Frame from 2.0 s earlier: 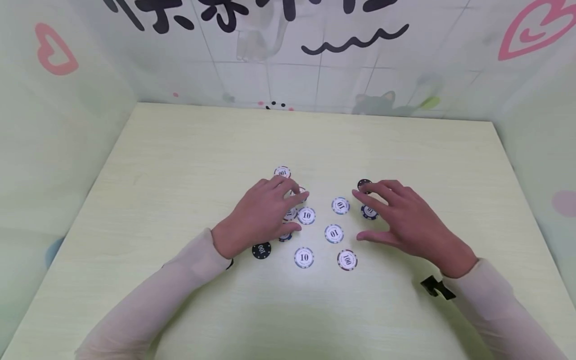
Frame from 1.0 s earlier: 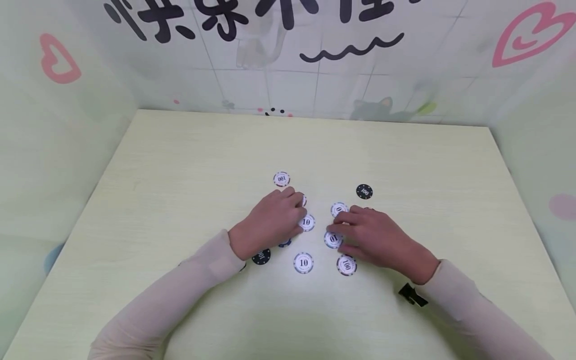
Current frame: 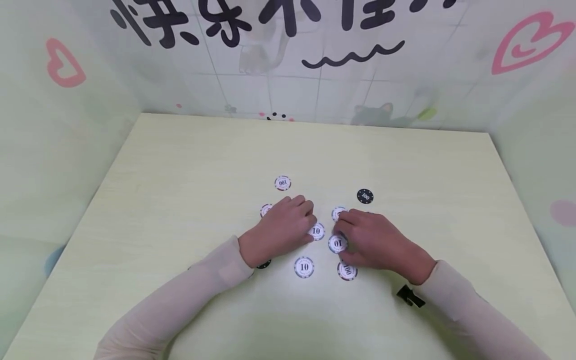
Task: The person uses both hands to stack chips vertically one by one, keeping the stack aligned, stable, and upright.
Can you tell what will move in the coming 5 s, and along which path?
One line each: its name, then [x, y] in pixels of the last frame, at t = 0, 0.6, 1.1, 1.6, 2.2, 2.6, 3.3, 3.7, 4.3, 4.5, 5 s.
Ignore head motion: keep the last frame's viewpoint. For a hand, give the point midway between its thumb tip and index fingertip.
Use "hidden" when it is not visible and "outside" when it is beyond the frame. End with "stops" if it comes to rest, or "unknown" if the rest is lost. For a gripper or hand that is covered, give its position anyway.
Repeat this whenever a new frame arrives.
white 10 chip with light blue edge: [337, 243] [335, 236] [328, 235] [318, 237] [314, 238] [314, 237] stops
right hand: [333, 242] [331, 236] [323, 234] [313, 235] [309, 236] [310, 236] [324, 225] [336, 220] stops

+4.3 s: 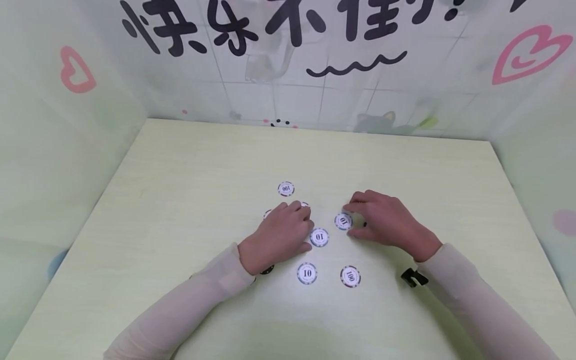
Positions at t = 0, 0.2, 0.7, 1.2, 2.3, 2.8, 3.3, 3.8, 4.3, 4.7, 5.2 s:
white 10 chip with light blue edge: [343, 221] [344, 221] [343, 221] [343, 222] [344, 220] [340, 222] [334, 226] [327, 232] [321, 235] stops
right hand: [340, 222] [339, 223] [338, 223] [338, 223] [340, 222] [336, 223] [329, 228] [322, 232] [316, 235] stops

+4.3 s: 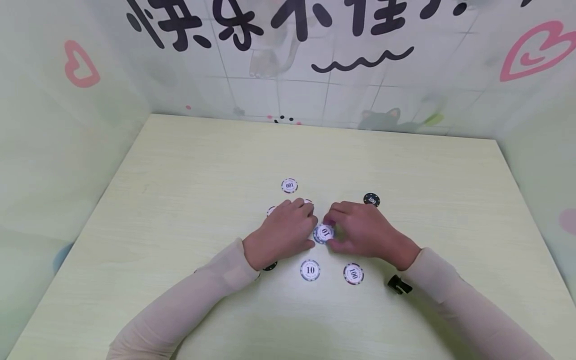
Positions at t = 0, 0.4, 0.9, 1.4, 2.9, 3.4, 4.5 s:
right hand: [319, 232] [318, 234] [317, 234] [336, 226] [369, 226] [369, 224] [360, 219]

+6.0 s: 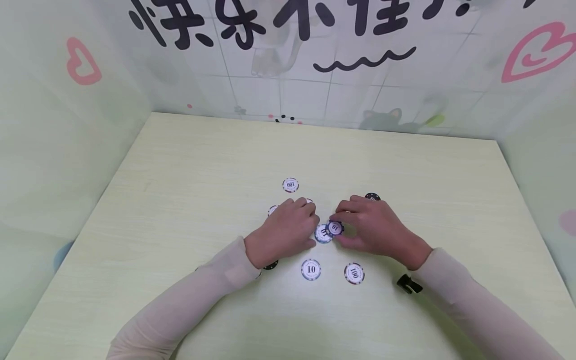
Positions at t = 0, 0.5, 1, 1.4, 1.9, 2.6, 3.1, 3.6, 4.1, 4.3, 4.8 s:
dark blue 10 chip: [335, 228] [327, 231] stops
right hand: [326, 228] [318, 230] [317, 231] [316, 232] [317, 232] [348, 218] [361, 206] [364, 202] stops

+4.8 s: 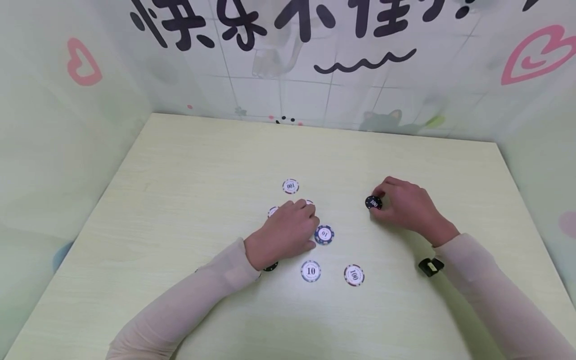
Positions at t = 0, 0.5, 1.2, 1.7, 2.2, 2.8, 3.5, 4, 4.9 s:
black 100 chip: [373, 202] [374, 203] [366, 208] [358, 212] [351, 218] [337, 229] [328, 232] stops
right hand: [366, 205] [366, 204] [359, 208] [351, 213] [344, 218] [329, 229] [319, 233] stops

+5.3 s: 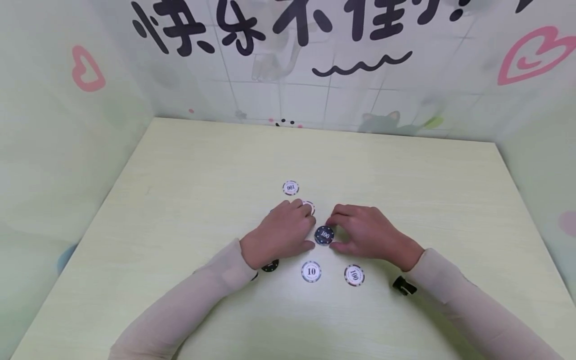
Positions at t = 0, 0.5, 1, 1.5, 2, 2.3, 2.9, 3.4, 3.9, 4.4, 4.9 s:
white 100 chip with red edge: hidden [296, 226] [297, 226] [297, 226] [295, 226] [296, 227] [301, 225] [307, 227] [316, 230] [324, 233] [325, 234]
left hand: [301, 234] [284, 228] [287, 224] [286, 224] [283, 224] [283, 227] [288, 226] [298, 228] [304, 231] [309, 234] [312, 233]

